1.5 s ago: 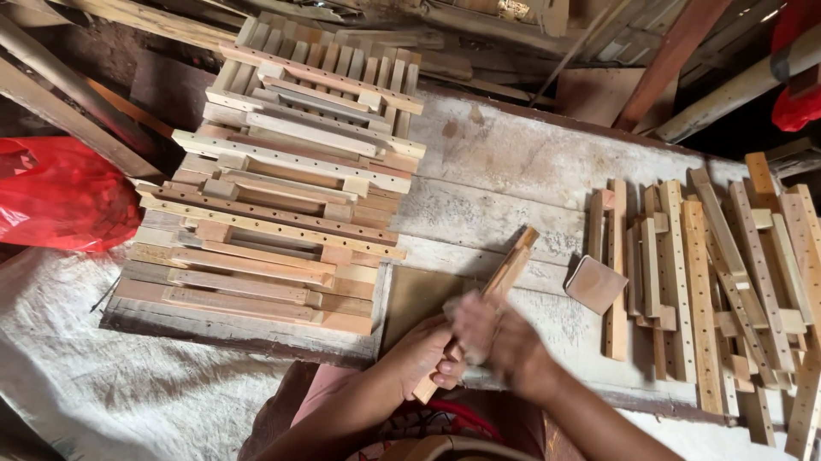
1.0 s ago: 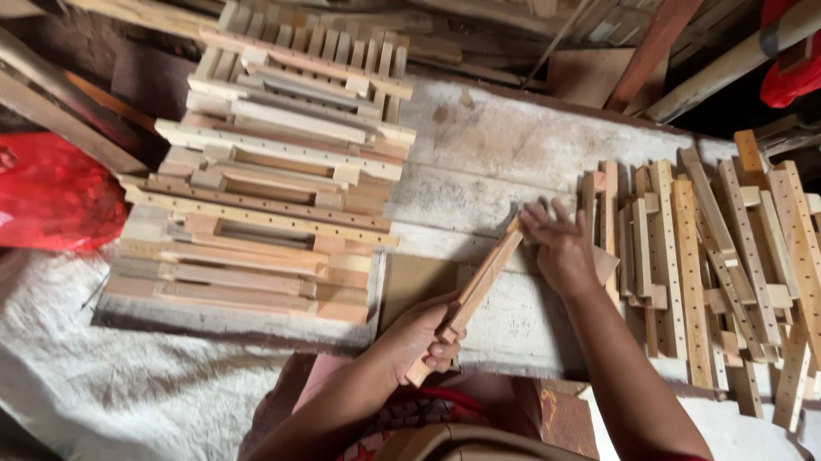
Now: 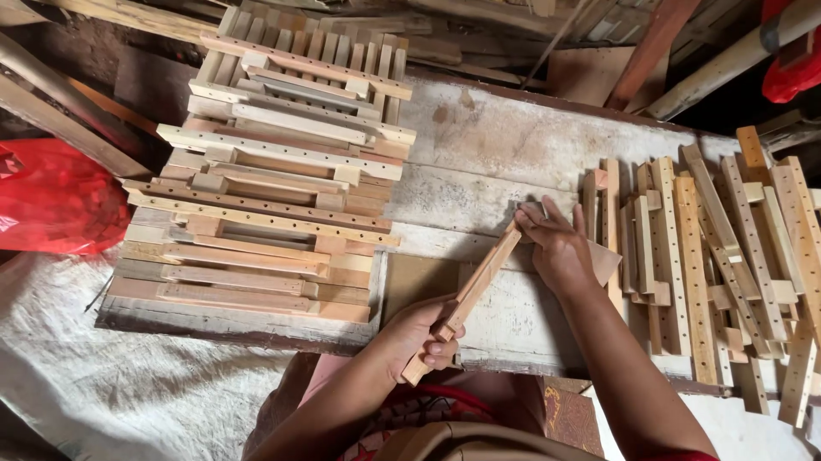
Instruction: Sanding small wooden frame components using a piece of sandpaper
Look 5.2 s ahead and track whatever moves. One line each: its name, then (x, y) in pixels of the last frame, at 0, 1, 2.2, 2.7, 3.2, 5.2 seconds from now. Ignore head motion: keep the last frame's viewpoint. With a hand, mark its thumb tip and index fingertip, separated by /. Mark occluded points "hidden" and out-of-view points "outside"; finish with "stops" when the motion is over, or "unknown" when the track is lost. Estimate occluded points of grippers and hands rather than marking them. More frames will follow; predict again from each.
pinkish wooden frame piece with holes: (468, 297) (491, 256) (489, 277) (489, 275) (487, 274) (481, 277)
thin rectangular sandpaper piece: (530, 213) (466, 347) (502, 321) hidden hidden (513, 217)
left hand: (461, 303)/(463, 314) (479, 272)/(488, 296) (473, 322)/(489, 294) (469, 325)/(469, 304) (467, 321)/(470, 306) (461, 324)/(468, 315)
right hand: (548, 241)/(518, 215) (479, 383)/(462, 345) (518, 334)/(500, 308) (516, 298)/(501, 279) (508, 305)/(492, 278) (521, 243)/(507, 228)

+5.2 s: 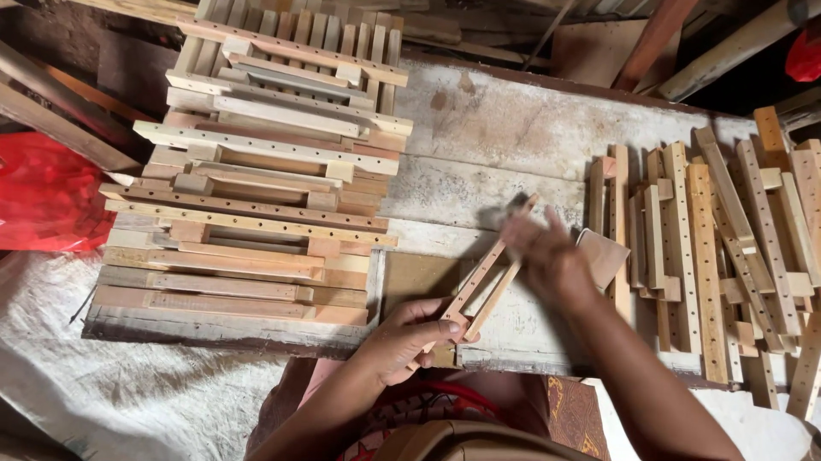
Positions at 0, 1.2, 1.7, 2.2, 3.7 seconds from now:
pinkish wooden frame piece with holes: (480, 279) (483, 278) (481, 277) (479, 277) (499, 284)
thin rectangular sandpaper piece: (513, 215) (445, 348) (478, 270) hidden (535, 284)
left hand: (458, 329)/(466, 318) (456, 298)/(465, 296) (455, 298)/(466, 291) (458, 302)/(460, 267) (458, 307)/(471, 299)
right hand: (521, 243)/(506, 226) (471, 354)/(445, 331) (513, 277)/(476, 264) (527, 281)/(517, 252) (555, 300)/(543, 283)

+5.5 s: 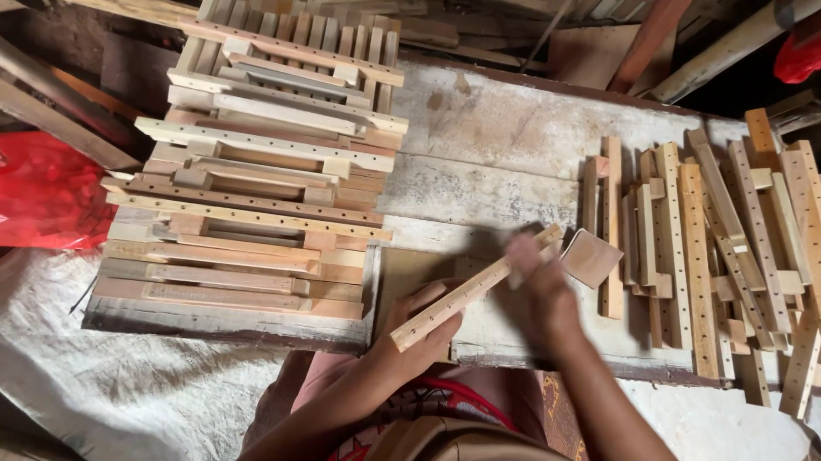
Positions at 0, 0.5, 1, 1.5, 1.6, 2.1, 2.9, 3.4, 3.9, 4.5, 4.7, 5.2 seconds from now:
pinkish wooden frame piece with holes: (476, 287) (470, 287) (468, 287) (460, 273) (463, 276) (400, 296) (261, 268) (239, 268) stops
pale wooden frame piece with holes: (670, 245) (670, 245) (670, 245) (670, 245) (670, 245) (670, 245) (670, 245) (670, 245) (670, 245) (689, 222) (695, 176) (514, 279)
thin rectangular sandpaper piece: (523, 251) (456, 287) (530, 239) (550, 230) (595, 250) (536, 264) (353, 291) (487, 271) hidden hidden hidden hidden
square folded sandpaper piece: (590, 259) (590, 259) (590, 259) (590, 259) (590, 259) (590, 259) (590, 259) (590, 259) hidden hidden hidden (603, 272)
left hand: (457, 304)/(458, 306) (439, 298)/(439, 308) (455, 307)/(461, 293) (450, 293)/(453, 280) (446, 294)/(451, 277) (366, 296)/(389, 303) (183, 268)/(130, 260) (427, 291)/(423, 289) (665, 255)/(656, 227) (678, 223)/(653, 203) (678, 190)/(661, 168) (519, 256)/(518, 254)
right hand: (553, 287)/(542, 243) (485, 285)/(473, 273) (548, 272)/(513, 255) (559, 238)/(556, 221) (594, 254)/(589, 239) (550, 281)/(541, 273) (376, 299)/(361, 285) (499, 282)/(500, 294) (622, 265)/(631, 254) (609, 274)/(629, 275) (610, 283)/(636, 278) (599, 283)/(644, 262)

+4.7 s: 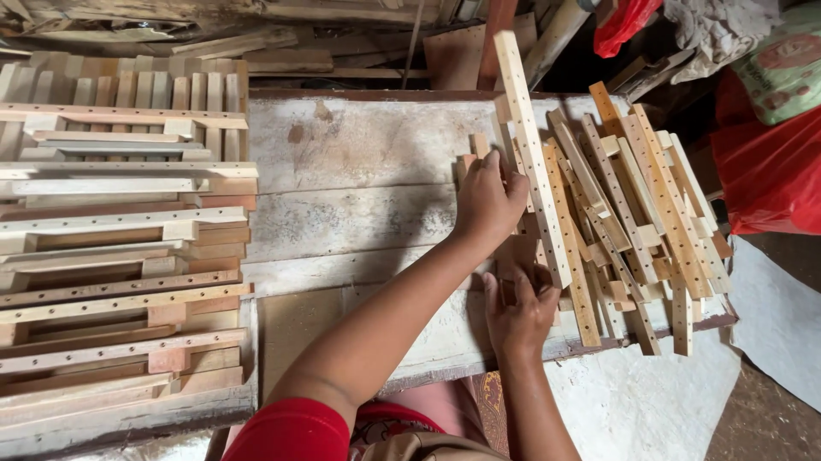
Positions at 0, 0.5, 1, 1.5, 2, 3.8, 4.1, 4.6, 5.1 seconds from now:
pale wooden frame piece with holes: (530, 164) (391, 300) (362, 339) (355, 342) (369, 334) (344, 351) (346, 347) (352, 332) (344, 332)
square folded sandpaper piece: hidden (467, 275) (329, 331) (363, 247) (306, 359) (358, 258) hidden hidden hidden
left hand: (516, 182)/(502, 162) (386, 278)/(394, 273) (357, 332)/(360, 343) (364, 351)/(359, 336) (360, 330)/(363, 333) (336, 316)/(345, 323) (328, 309)/(346, 319) (341, 305)/(351, 319) (330, 322)/(339, 343)
right hand: (490, 280)/(510, 270) (470, 285)/(501, 257) (354, 336)/(337, 321) (380, 277)/(351, 262) (340, 348)/(319, 340) (390, 278)/(353, 259) (333, 364)/(302, 355) (354, 338)/(325, 332) (318, 360)/(303, 353)

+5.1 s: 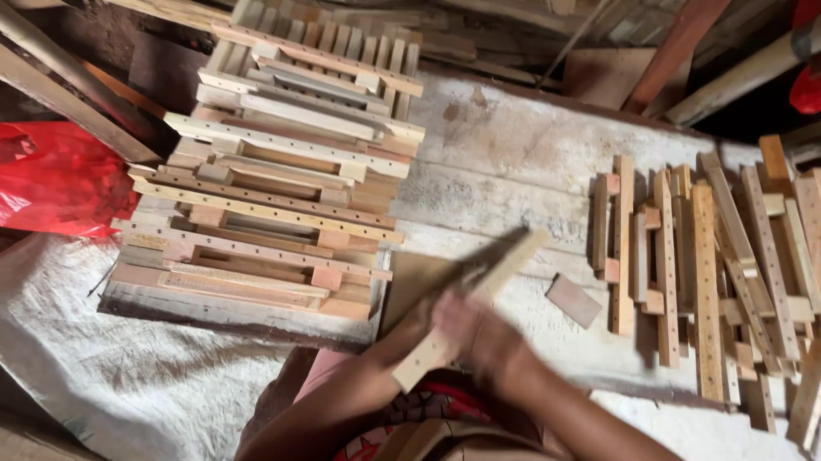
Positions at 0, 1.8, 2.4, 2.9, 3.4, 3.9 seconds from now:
pale wooden frame piece with holes: (470, 309) (457, 307) (453, 302) (471, 290) (467, 290) (463, 302)
square folded sandpaper piece: hidden (476, 284) (445, 344) (422, 389) hidden hidden
left hand: (460, 295)/(463, 317) (444, 309)/(467, 317) (446, 298)/(468, 315) (458, 314)/(445, 343) (456, 303)/(465, 323) (451, 301)/(473, 323)
right hand: (454, 325)/(439, 315) (487, 295)/(463, 278) (506, 287)/(477, 274) (435, 396)/(426, 381) (492, 341)/(455, 310) (505, 306)/(475, 277)

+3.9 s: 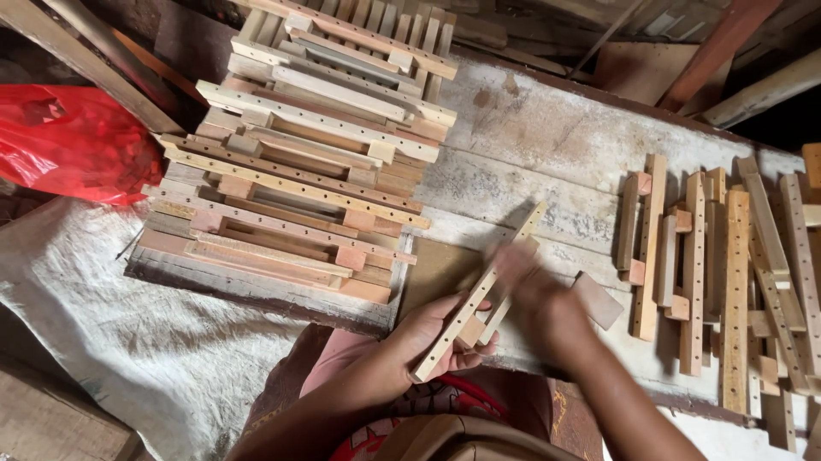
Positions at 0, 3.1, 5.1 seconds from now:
left hand: (468, 292)/(490, 315) (449, 282)/(468, 341) (442, 310)/(458, 318)
right hand: (523, 301)/(494, 269) (474, 324)/(473, 292) (570, 258)/(555, 249)

